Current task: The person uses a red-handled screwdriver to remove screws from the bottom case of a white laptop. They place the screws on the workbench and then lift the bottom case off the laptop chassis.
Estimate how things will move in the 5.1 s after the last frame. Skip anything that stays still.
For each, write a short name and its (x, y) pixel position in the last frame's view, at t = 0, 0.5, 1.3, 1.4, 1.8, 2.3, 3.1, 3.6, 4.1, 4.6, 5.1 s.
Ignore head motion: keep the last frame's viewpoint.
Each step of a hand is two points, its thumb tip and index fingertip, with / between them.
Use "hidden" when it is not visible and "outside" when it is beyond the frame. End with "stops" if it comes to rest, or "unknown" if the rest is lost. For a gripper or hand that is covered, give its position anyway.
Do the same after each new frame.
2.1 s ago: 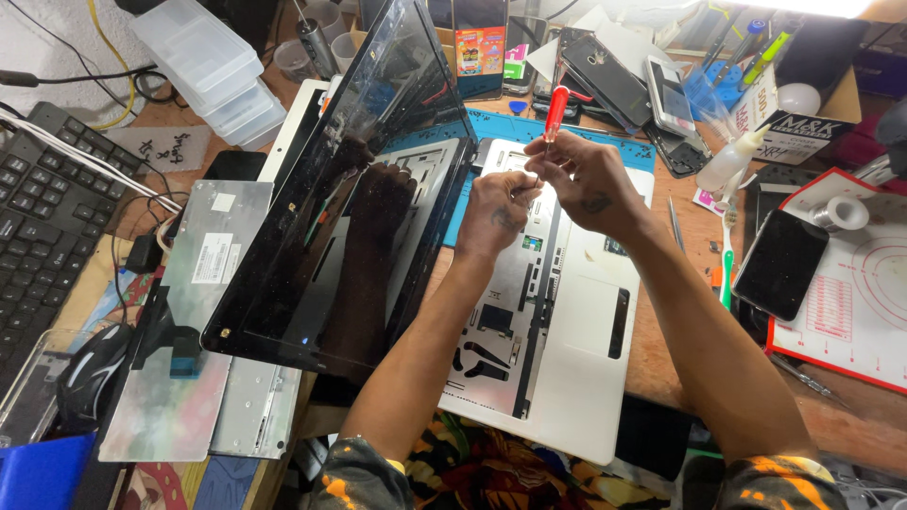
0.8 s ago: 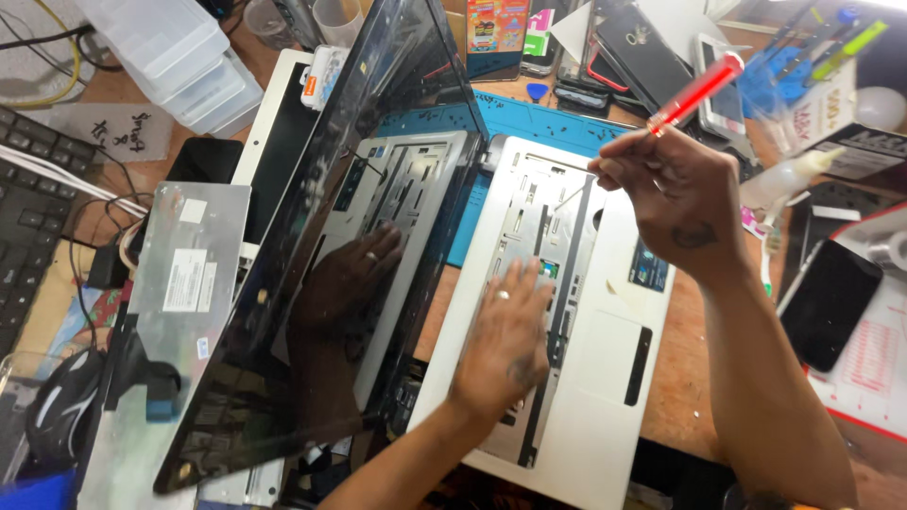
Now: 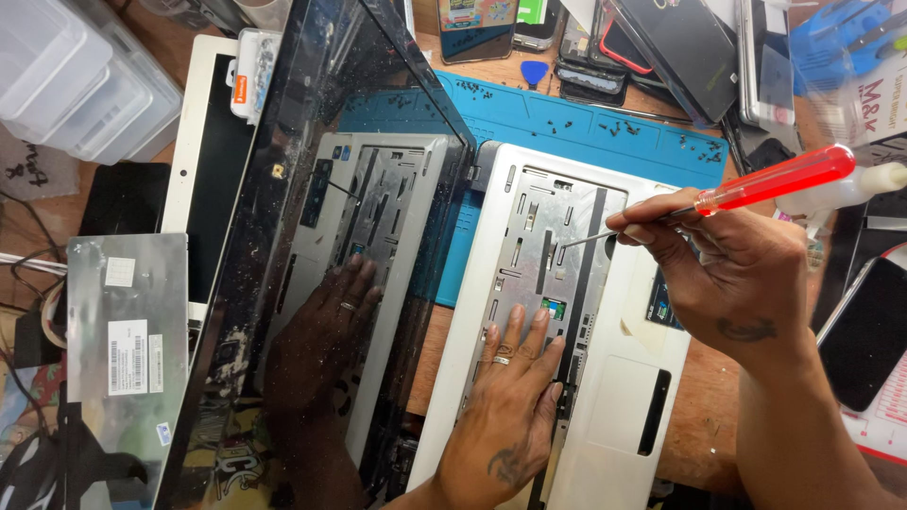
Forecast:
red-handled screwdriver: (709, 204) (716, 215) (762, 266) (770, 271) (821, 280) outside outside outside (839, 389) (846, 402) outside
left hand: (559, 387)/(558, 342) (559, 394)/(559, 349) (605, 377)/(589, 316) (653, 363)/(642, 301) (681, 335)/(699, 319) (672, 273)/(666, 271) (576, 334)/(592, 320) (557, 350)/(564, 337) (549, 349)/(555, 334) (551, 366)/(558, 352) (548, 411)/(556, 402)
right hand: (641, 217)/(631, 212) (648, 228)/(637, 224) (710, 300)/(712, 286) (717, 310)/(717, 292) (765, 315)/(770, 302) (856, 292)/(852, 273) (807, 383)/(810, 364) (794, 414)/(814, 392) (707, 383)/(708, 369) (694, 386)/(699, 385) (677, 503)/outside

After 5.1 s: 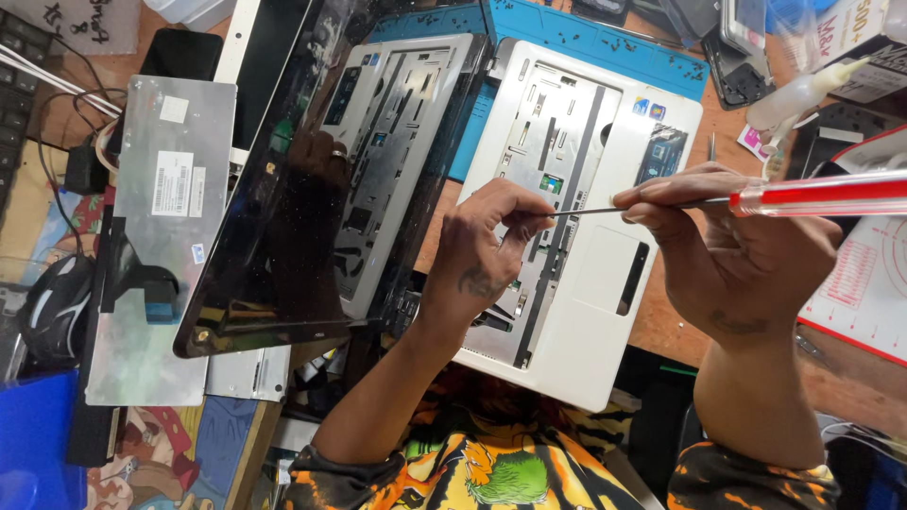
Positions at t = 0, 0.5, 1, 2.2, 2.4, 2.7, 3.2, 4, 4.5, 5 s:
red-handled screwdriver: (743, 201) (734, 242) (688, 246) (608, 384) (605, 382) (602, 379) (628, 385) (649, 394) (615, 401) (606, 388)
left hand: (540, 220)/(548, 209) (548, 233)/(545, 225) (558, 248)/(554, 242) (501, 384)/(529, 363) (500, 386)/(527, 365) (498, 382)/(526, 361) (515, 378)/(530, 356) (532, 377)/(528, 372) (526, 373)/(531, 368) (497, 379)/(526, 361)
right hand: (640, 209)/(720, 164) (641, 245)/(697, 202) (629, 245)/(639, 226) (571, 376)/(571, 371) (571, 377)/(568, 373) (568, 377)/(565, 369) (585, 377)/(587, 371) (595, 383)/(598, 376) (571, 391)/(574, 379) (565, 382)/(568, 369)

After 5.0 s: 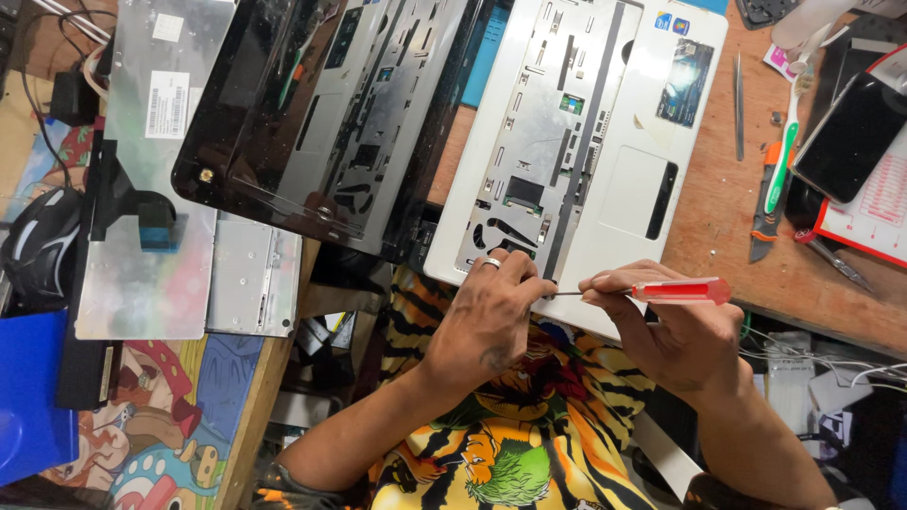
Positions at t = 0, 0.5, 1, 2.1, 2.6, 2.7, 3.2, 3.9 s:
red-handled screwdriver: (642, 292) (631, 285) (615, 282) (616, 288) (611, 284) (615, 285) (631, 287) hidden
left hand: (518, 306)/(548, 287) (543, 288)/(561, 275) (573, 300)/(584, 283) (584, 298)/(599, 278) (592, 292)/(585, 282) (591, 295)/(592, 282) (477, 333)/(474, 328) (505, 283)/(521, 334)
right hand: (595, 293)/(600, 274) (586, 295)/(606, 267) (598, 305)/(589, 281) (584, 296)/(599, 279) (628, 298)/(637, 274) (632, 290)/(631, 272) (627, 296)/(657, 255) (589, 362)/(585, 294)

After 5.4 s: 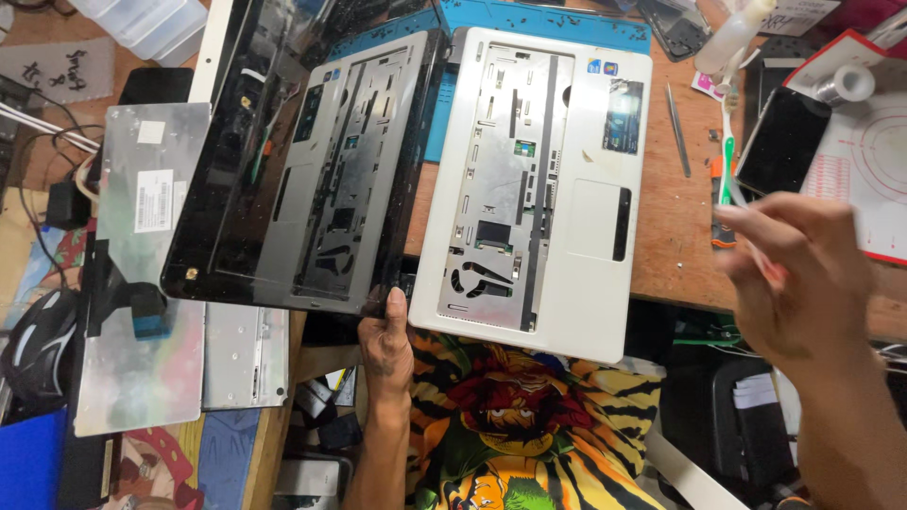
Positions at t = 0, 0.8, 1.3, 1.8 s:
red-handled screwdriver: (765, 264) (666, 227) stops
white laptop: (453, 181) (434, 176) (453, 184) (449, 180)
left hand: (397, 289)/(412, 318) (407, 294)/(403, 285) (408, 293)/(412, 297) (421, 300)/(421, 297)
right hand: (723, 245)/(731, 220) (550, 115)/(552, 79) (454, 66)/(469, 42) (448, 60)/(453, 15)

